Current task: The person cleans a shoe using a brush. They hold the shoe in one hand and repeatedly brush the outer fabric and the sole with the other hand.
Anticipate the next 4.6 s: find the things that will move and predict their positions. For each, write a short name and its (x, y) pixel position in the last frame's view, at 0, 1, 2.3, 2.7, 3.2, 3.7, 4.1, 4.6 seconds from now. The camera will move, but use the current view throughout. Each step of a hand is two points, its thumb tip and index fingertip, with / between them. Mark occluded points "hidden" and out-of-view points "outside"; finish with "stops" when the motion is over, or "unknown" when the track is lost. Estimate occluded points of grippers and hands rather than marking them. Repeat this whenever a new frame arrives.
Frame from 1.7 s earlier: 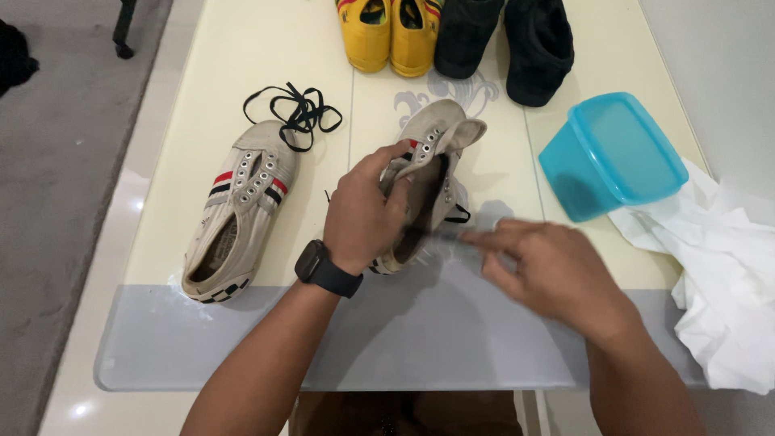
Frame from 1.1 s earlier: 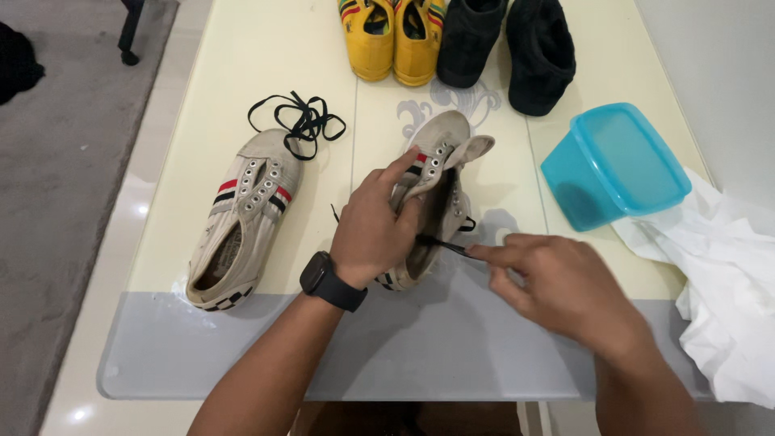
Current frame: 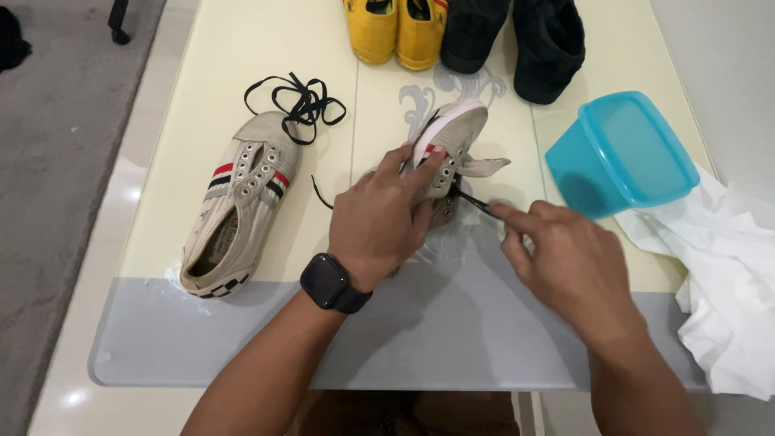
beige canvas sneaker with red and black stripes: (432, 172) (429, 177) (436, 181) (435, 178) (435, 179) (445, 176) stops
black and green toothbrush: (494, 212) (496, 207) (464, 245) (496, 204) (466, 244) (493, 214) (466, 245) (498, 210)
left hand: (429, 208)/(441, 160) (422, 199)/(426, 151) (427, 206)/(433, 146) (426, 209)/(430, 145) (425, 208)/(429, 144) (436, 218)/(446, 154) stops
right hand: (513, 241)/(495, 211) (521, 235)/(498, 220) (490, 267)/(470, 258) (514, 235)/(503, 227) (492, 265)/(470, 255) (512, 249)/(503, 240) (488, 272)/(472, 268) (516, 243)/(503, 233)

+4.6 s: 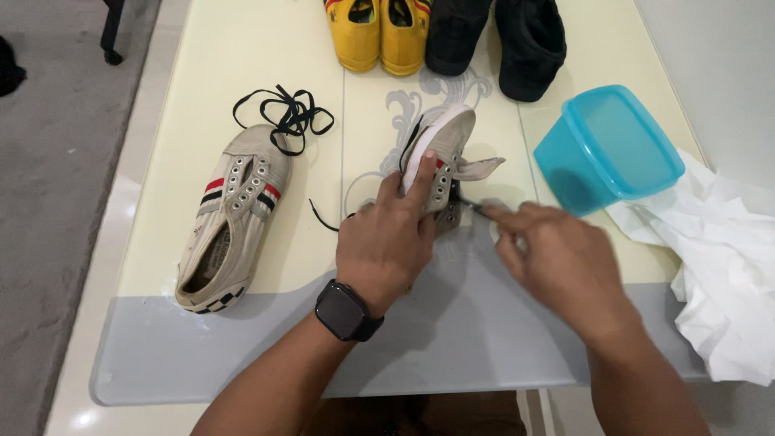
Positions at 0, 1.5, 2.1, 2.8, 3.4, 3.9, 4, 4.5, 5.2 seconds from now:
black and green toothbrush: (484, 211) (500, 204) (475, 224) (493, 203) (491, 209) (466, 240) (490, 213) (471, 234) (483, 209)
left hand: (427, 227)/(433, 162) (431, 223)/(430, 163) (419, 213)/(416, 156) (426, 218)/(423, 157) (425, 212)/(418, 155) (432, 223)/(433, 165) (430, 223)/(432, 165) (433, 223)/(430, 162) (430, 221)/(427, 160)
right hand: (504, 242)/(492, 233) (520, 229)/(502, 203) (498, 251)/(470, 228) (514, 230)/(497, 201) (507, 238)/(493, 209) (495, 262)/(468, 239) (510, 241)/(491, 212) (494, 262)/(465, 239) (506, 235)/(484, 209)

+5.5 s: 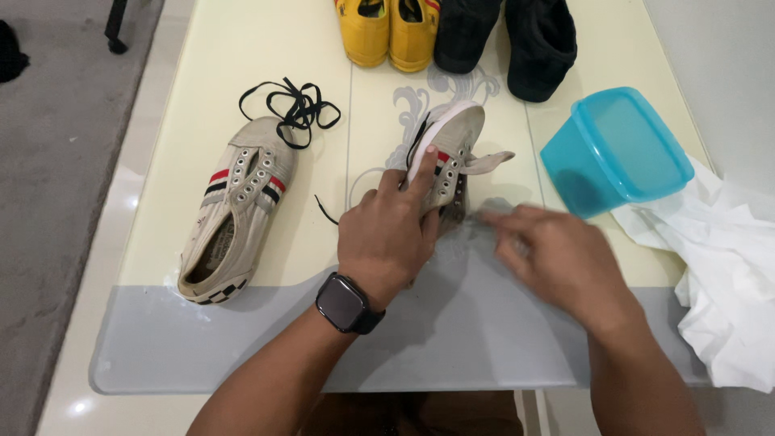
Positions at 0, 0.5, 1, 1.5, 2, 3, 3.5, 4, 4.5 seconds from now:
beige canvas sneaker with red and black stripes: (437, 177) (424, 182) (436, 130) (454, 137) (394, 121) (431, 159) (424, 173) (428, 178) (431, 181)
black and green toothbrush: (482, 218) (452, 251) (447, 255) (448, 233) (459, 208) (470, 206) (457, 209) (466, 224) (477, 235)
left hand: (438, 219)/(433, 157) (408, 192)/(408, 140) (385, 186)/(388, 105) (394, 162)/(382, 103) (366, 175)/(367, 136) (398, 204)/(418, 111) (393, 203)/(424, 150) (417, 225)/(436, 163) (426, 222)/(433, 158)
right hand: (504, 246)/(480, 224) (478, 279)/(452, 256) (481, 284)/(449, 260) (472, 262)/(451, 245) (481, 240)/(466, 230) (483, 243)/(470, 229) (472, 237)/(460, 227) (497, 243)/(473, 235) (509, 253)/(474, 238)

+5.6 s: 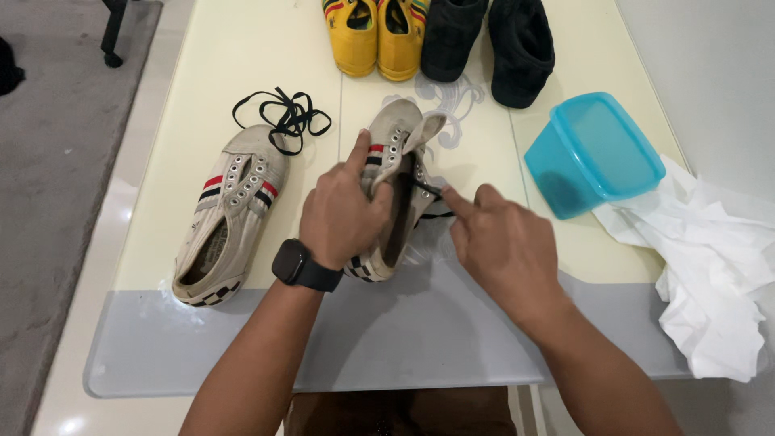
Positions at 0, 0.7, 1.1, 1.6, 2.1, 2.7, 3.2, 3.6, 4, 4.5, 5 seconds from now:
beige canvas sneaker with red and black stripes: (392, 188) (411, 187) (412, 188) (410, 185) (386, 144) (395, 128) (434, 191) (422, 159) (428, 166) (375, 119) (416, 150)
black and green toothbrush: (443, 196) (467, 224) (472, 218) (460, 214) (539, 163) (524, 151) (546, 103) (503, 142) (514, 137) (506, 180) (485, 235)
left hand: (381, 196)/(366, 142) (388, 211)/(424, 168) (394, 210)/(422, 163) (411, 221)/(408, 149) (369, 161)/(353, 128) (407, 200)/(388, 134) (351, 180)/(406, 178) (407, 233)/(403, 140) (419, 173)/(420, 152) (340, 159)/(362, 122) (384, 173)/(406, 149)
right hand: (465, 223)/(448, 205) (493, 243)/(471, 232) (502, 240)/(470, 224) (482, 239)/(457, 219) (567, 202)/(547, 172) (502, 192)/(501, 157) (538, 143)/(526, 132) (474, 163)/(484, 167) (481, 168)/(491, 175) (535, 190)/(535, 188) (532, 303)/(475, 247)

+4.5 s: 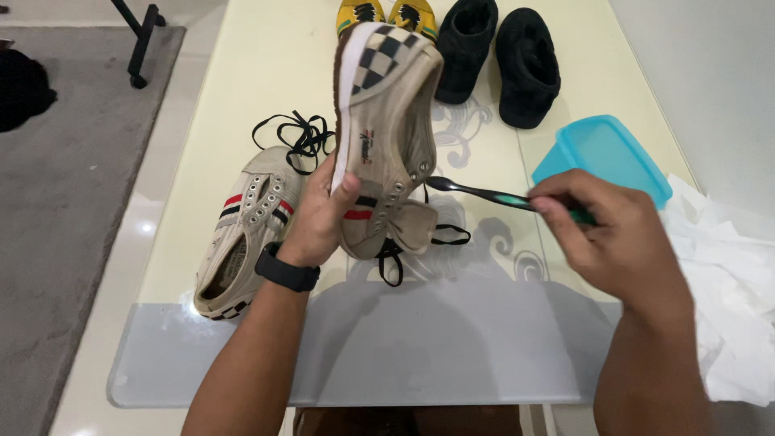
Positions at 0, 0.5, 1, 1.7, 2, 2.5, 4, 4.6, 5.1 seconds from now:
beige canvas sneaker with red and black stripes: (385, 143) (425, 172) (433, 172) (441, 174) (428, 177) (426, 175) (426, 180) stops
black and green toothbrush: (511, 200) (490, 255) (531, 202) (492, 211) (499, 210) (495, 216) (540, 185) (535, 184) (518, 213)
left hand: (353, 182)/(373, 145) (394, 194)/(415, 170) (409, 199)/(421, 171) (420, 204)/(433, 189) (402, 192)/(423, 181) (397, 185)/(422, 185) (397, 187)/(431, 187) (398, 185)/(424, 186) (408, 188)/(425, 191)
right hand: (540, 209)/(539, 208) (536, 321)/(482, 266) (529, 200)/(505, 215) (500, 208)/(487, 232) (503, 211)/(485, 234) (495, 219)/(480, 241) (551, 180)/(526, 196) (543, 186)/(516, 186) (513, 209)/(491, 216)

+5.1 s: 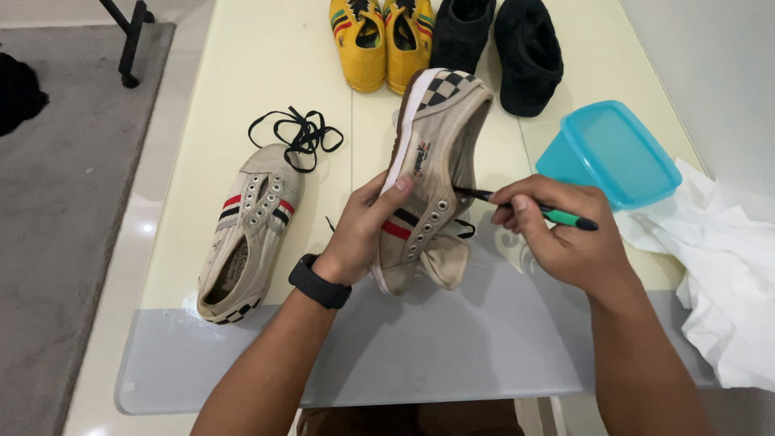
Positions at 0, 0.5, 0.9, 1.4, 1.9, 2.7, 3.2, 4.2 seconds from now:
beige canvas sneaker with red and black stripes: (430, 179) (422, 190) (419, 211) (422, 229) (425, 237) (418, 227) (427, 215) (419, 196)
black and green toothbrush: (523, 207) (521, 194) (526, 186) (524, 188) (506, 193) (531, 178) (533, 187) (530, 185)
left hand: (409, 186)/(427, 187) (398, 189)/(422, 172) (402, 207)/(418, 207) (426, 188)/(422, 167) (419, 187)/(444, 208) (418, 190)/(413, 166) (432, 199)/(424, 153) (409, 195)/(399, 135)
right hand: (518, 204)/(495, 212) (524, 202)/(500, 194) (532, 189)/(508, 187) (515, 186)/(495, 179) (494, 196)/(483, 185) (534, 177)/(510, 177) (528, 183)/(506, 184) (528, 184)/(501, 185)

